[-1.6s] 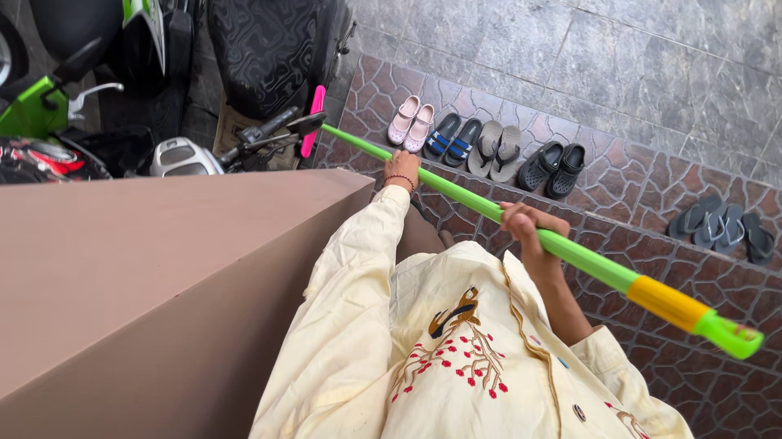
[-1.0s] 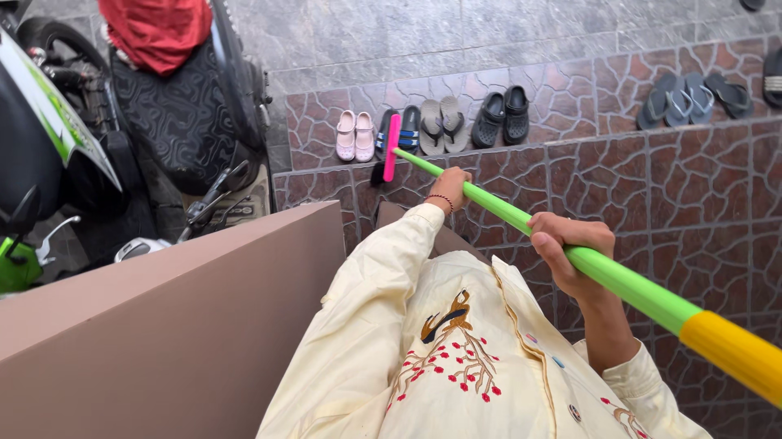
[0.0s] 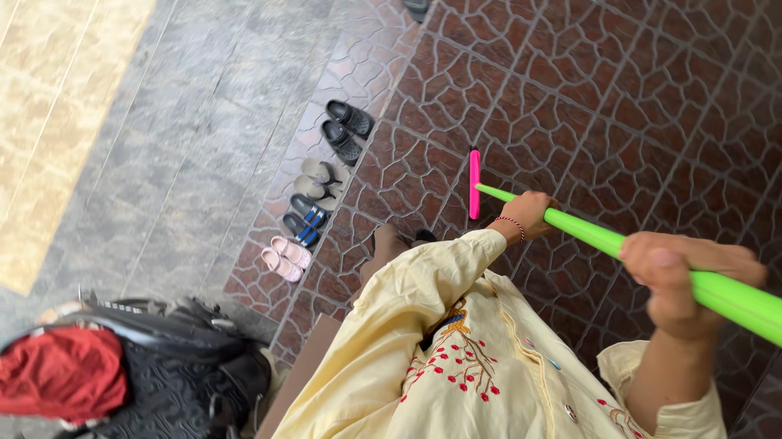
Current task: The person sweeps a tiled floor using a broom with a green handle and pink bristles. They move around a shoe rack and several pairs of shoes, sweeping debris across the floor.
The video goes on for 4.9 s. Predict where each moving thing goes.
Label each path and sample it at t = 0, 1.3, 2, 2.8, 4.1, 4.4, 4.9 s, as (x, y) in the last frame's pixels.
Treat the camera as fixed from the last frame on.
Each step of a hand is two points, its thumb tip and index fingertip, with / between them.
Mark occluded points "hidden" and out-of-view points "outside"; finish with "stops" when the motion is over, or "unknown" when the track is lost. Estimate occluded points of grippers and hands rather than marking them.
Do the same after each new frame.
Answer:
green-handled broom with pink head: (574, 227) (555, 251) (520, 238) (709, 272) outside outside outside
left hand: (556, 226)/(553, 215) (513, 247)/(501, 229) (483, 227)/(479, 220) (634, 256)/(620, 247) outside outside outside
right hand: (668, 253)/(652, 285) (721, 308)/(674, 333) (594, 260)/(575, 268) outside outside outside outside

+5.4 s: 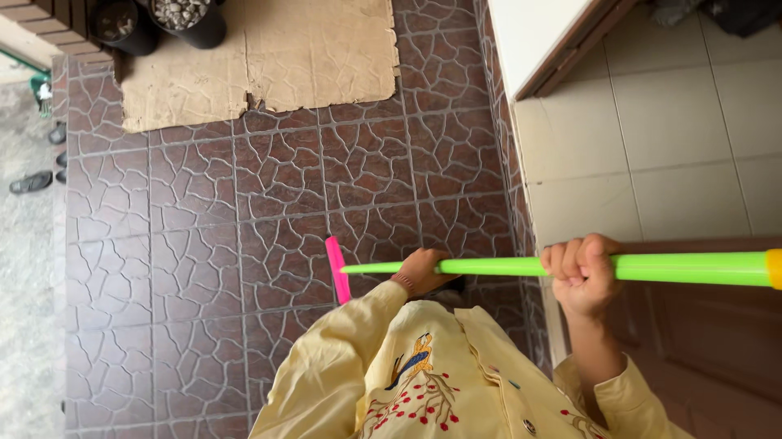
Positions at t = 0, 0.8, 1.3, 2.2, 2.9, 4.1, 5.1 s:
green-handled broom with pink head: (483, 266) (562, 186) (463, 178) (585, 11) (442, 94) (518, 32) outside
left hand: (458, 275)/(449, 265) (537, 195)/(531, 193) (433, 196)/(433, 190) (562, 52)/(558, 47) (413, 133)/(409, 126) (494, 72)/(490, 75) outside
right hand: (603, 248)/(589, 271) (641, 152)/(635, 174) (515, 138)/(517, 162) outside (490, 19)/(491, 44) outside outside

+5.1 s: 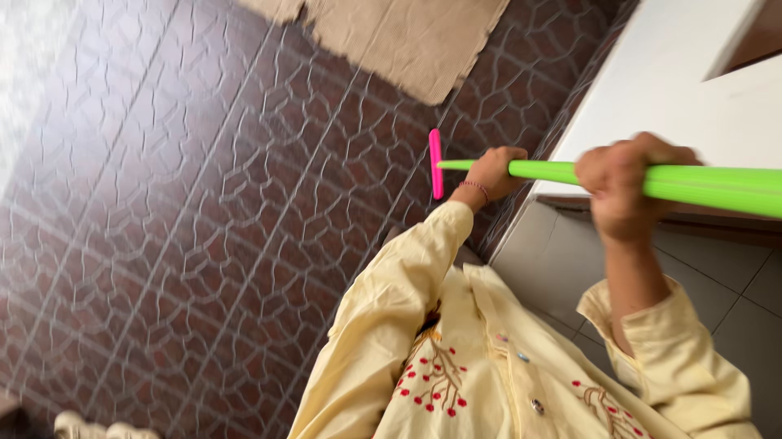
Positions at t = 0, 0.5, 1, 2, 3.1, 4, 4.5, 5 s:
green-handled broom with pink head: (541, 171) (416, 225) (420, 198) (433, 209) (465, 218) (454, 227) (537, 217) (409, 199)
left hand: (528, 173)/(521, 169) (408, 220)/(407, 213) (403, 197)/(397, 192) (419, 203)/(414, 198) (460, 216)/(456, 211) (437, 221)/(427, 221) (513, 217)/(508, 209) (390, 196)/(389, 194)
right hand: (632, 149)/(624, 180) (453, 222)/(461, 237) (488, 187)/(481, 195) (477, 223)/(481, 226) (524, 227)/(521, 226) (534, 250)/(535, 263) (640, 225)/(642, 235) (459, 205)/(466, 211)

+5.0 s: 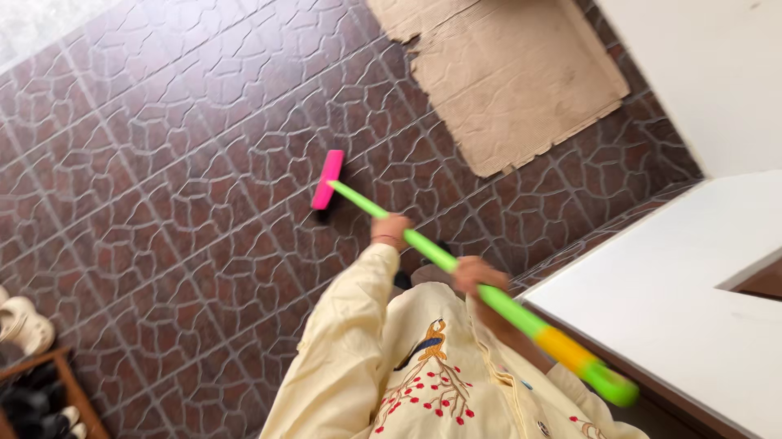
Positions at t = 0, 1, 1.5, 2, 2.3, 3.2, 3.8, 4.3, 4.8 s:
green-handled broom with pink head: (429, 250) (616, 250) (463, 179) (551, 100) (497, 83) outside outside outside (339, 9)
left hand: (408, 235)/(408, 233) (581, 249)/(573, 247) (439, 181)/(442, 172) (520, 129)/(508, 127) (484, 114)/(475, 115) (448, 42)/(440, 45) (412, 39)/(408, 34) (378, 4)/outside (359, 65)/(356, 76)
right hand: (480, 284)/(480, 290) (737, 271)/(723, 285) (514, 183)/(513, 199) (706, 32)/(676, 80) (568, 20)/(562, 42) outside outside outside outside

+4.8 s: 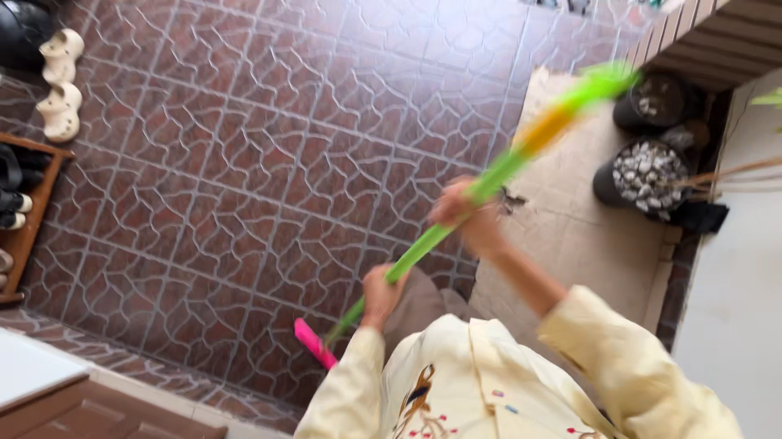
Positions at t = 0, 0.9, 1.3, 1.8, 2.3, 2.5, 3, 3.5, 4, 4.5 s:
green-handled broom with pink head: (418, 249) (388, 174) (361, 157) (380, 198) (396, 139) (407, 91) (440, 50) (377, 162) (425, 45) (375, 104)
left hand: (408, 271)/(399, 271) (409, 180)/(403, 175) (389, 146)/(376, 144) (381, 226)/(373, 230) (402, 161)/(397, 164) (421, 101)/(414, 111) (434, 84)/(431, 91) (378, 192)/(371, 193) (431, 63)/(426, 69) (373, 145)/(364, 148)
right hand: (464, 187)/(450, 193) (351, 136)/(388, 143) (314, 192)/(342, 186) (402, 110)/(416, 141) (385, 78)/(411, 92) (386, 48)/(395, 58) outside (379, 111)/(380, 119) outside (395, 17)/(402, 29)

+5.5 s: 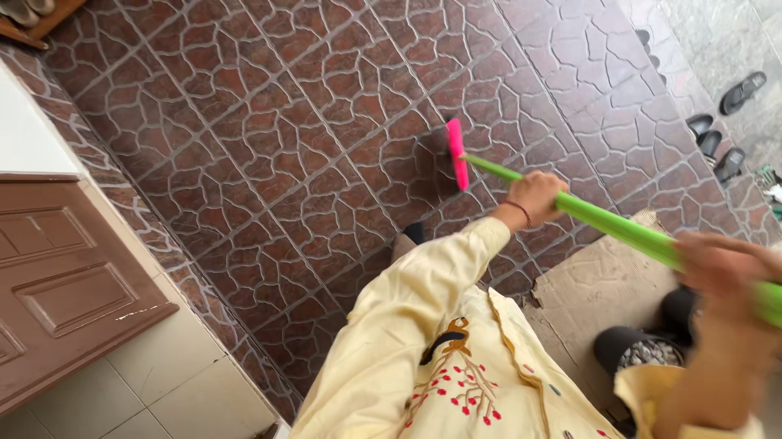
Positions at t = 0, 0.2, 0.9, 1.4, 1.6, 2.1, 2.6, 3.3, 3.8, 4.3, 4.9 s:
green-handled broom with pink head: (596, 217) (553, 225) (509, 193) (631, 149) (585, 154) (511, 154) (590, 82) (399, 108) (456, 20) (447, 23) outside
left hand: (565, 205)/(556, 203) (510, 229)/(505, 219) (477, 190)/(470, 186) (587, 150)/(577, 148) (538, 165)/(528, 157) (473, 164)/(468, 159) (569, 88)/(557, 88) (389, 123)/(373, 128) (476, 45)/(460, 49) (422, 60)/(413, 57) (438, 43)/(436, 39)
right hand: (667, 239)/(664, 244) (688, 226)/(661, 220) (579, 186)/(566, 188) (716, 150)/(707, 150) (737, 138)/(715, 135) (594, 128)/(578, 133) (649, 62)/(648, 66) (437, 53)/(448, 89) outside outside outside

